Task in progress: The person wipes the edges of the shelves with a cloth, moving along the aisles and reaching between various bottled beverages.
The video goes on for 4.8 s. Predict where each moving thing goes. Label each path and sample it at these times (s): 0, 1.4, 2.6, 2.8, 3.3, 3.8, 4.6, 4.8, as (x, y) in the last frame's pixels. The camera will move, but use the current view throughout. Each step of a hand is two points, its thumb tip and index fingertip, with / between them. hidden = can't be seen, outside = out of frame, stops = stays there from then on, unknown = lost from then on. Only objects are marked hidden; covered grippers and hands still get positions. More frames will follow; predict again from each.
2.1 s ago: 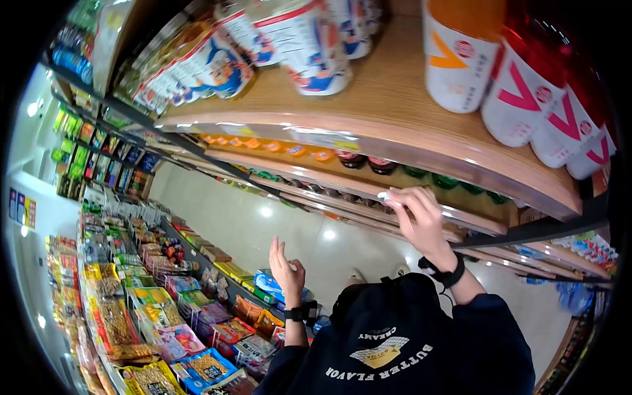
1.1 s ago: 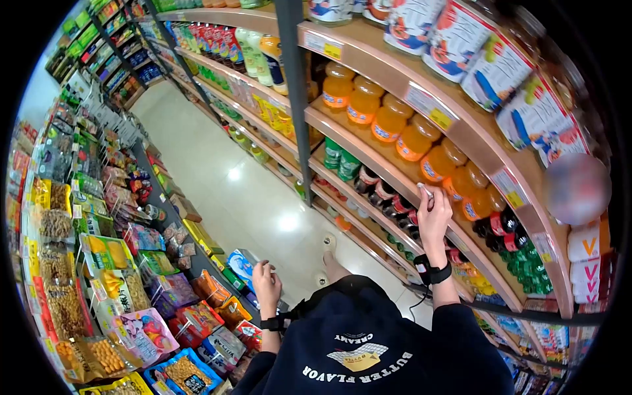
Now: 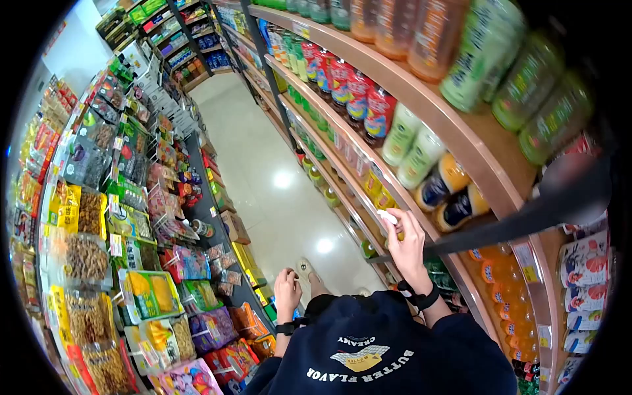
small crumpled white cloth: (387, 216) (236, 65) (243, 42) (238, 37) (230, 31) (228, 29) (213, 1) (219, 0)
left hand: (295, 282)/(295, 277) (205, 183)/(206, 183) (188, 116)/(188, 115) (186, 107)/(186, 106) (187, 80)/(187, 79) (202, 60)/(203, 59) (213, 45)/(214, 44) (218, 42)/(220, 42)
right hand: (388, 220)/(391, 212) (238, 67)/(237, 63) (244, 42)/(245, 40) (239, 38)/(240, 35) (230, 32)/(231, 30) (227, 30)/(229, 28) (212, 4)/(212, 0) (219, 2)/outside

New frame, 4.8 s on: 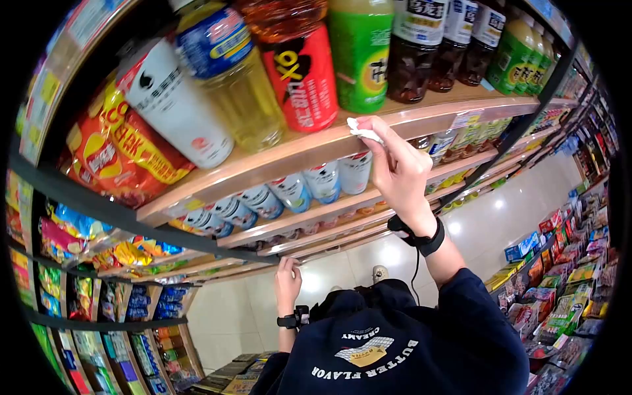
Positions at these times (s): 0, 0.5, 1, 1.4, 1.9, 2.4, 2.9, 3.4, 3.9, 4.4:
small crumpled white cloth: (361, 130) (443, 112) (486, 105) (516, 102) (537, 102) (510, 104) (537, 104) (547, 98) (560, 101) (564, 101)
left hand: (295, 268)/(297, 263) (334, 251)/(336, 248) (367, 238)/(368, 236) (390, 237)/(392, 234) (402, 228)/(403, 226) (409, 223)/(411, 221) (443, 215)/(445, 213) (486, 203)/(487, 202) (506, 191)/(506, 190) (523, 168)/(523, 168)
right hand: (372, 137)/(367, 120) (446, 119)/(449, 103) (490, 113)/(492, 99) (520, 109)/(522, 97) (538, 105)/(540, 98) (513, 113)/(516, 101) (541, 113)/(543, 102) (550, 103)/(551, 97) (561, 105)/(562, 100) (565, 104)/(566, 100)

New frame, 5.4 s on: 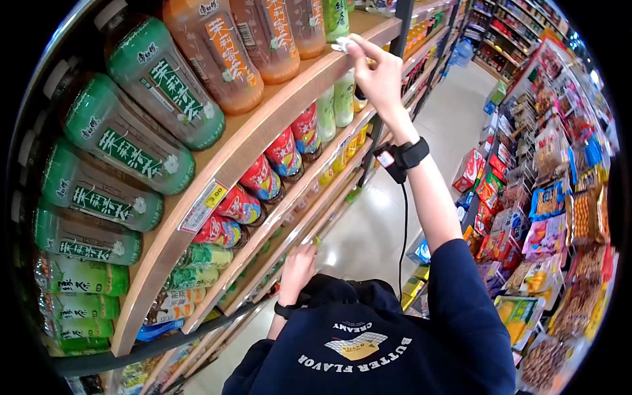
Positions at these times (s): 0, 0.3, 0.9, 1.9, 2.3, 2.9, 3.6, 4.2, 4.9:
small crumpled white cloth: (343, 44) (365, 32) (402, 20) (426, 5) (438, 2) (446, 1) outside outside outside
left hand: (313, 258)/(314, 255) (329, 230)/(331, 226) (374, 161)/(376, 160) (421, 116)/(421, 116) (431, 85)/(431, 84) (436, 76)/(436, 76) (454, 65)/(454, 65) (457, 52)/(457, 52) (455, 47)/(455, 47)
right hand: (351, 47)/(349, 38) (371, 35)/(371, 27) (414, 21)/(411, 13) (430, 7)/(427, 3) (440, 3)/(438, 0) (448, 1)/outside outside outside outside

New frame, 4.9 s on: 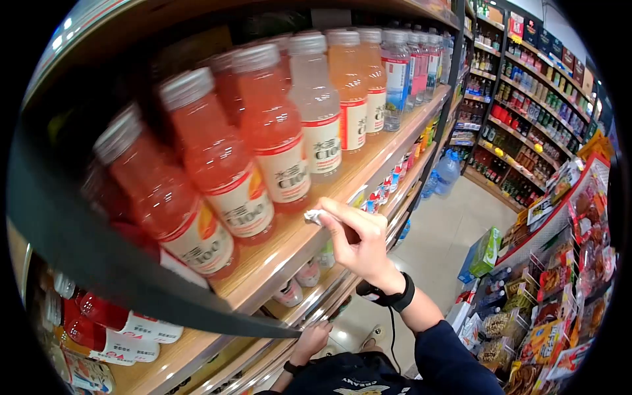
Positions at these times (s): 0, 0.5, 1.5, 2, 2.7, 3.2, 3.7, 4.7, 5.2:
small crumpled white cloth: (315, 216) (396, 139) (440, 94) (447, 86) (435, 136) (422, 158) (408, 179) (355, 251) (331, 289)
left hand: (327, 332)/(329, 329) (387, 286)/(388, 283) (423, 207)/(424, 205) (417, 203)/(416, 201) (441, 222)/(439, 221) (442, 231)/(441, 230) (434, 256)/(433, 255) (416, 332)/(415, 330) (384, 344)/(381, 344)
right hand: (322, 217)/(318, 204) (402, 140)/(397, 132) (443, 93)/(441, 91) (450, 86)/(447, 83) (436, 135)/(433, 133) (423, 159)/(421, 156) (408, 179)/(411, 177) (356, 253)/(357, 250) (335, 287)/(334, 284)

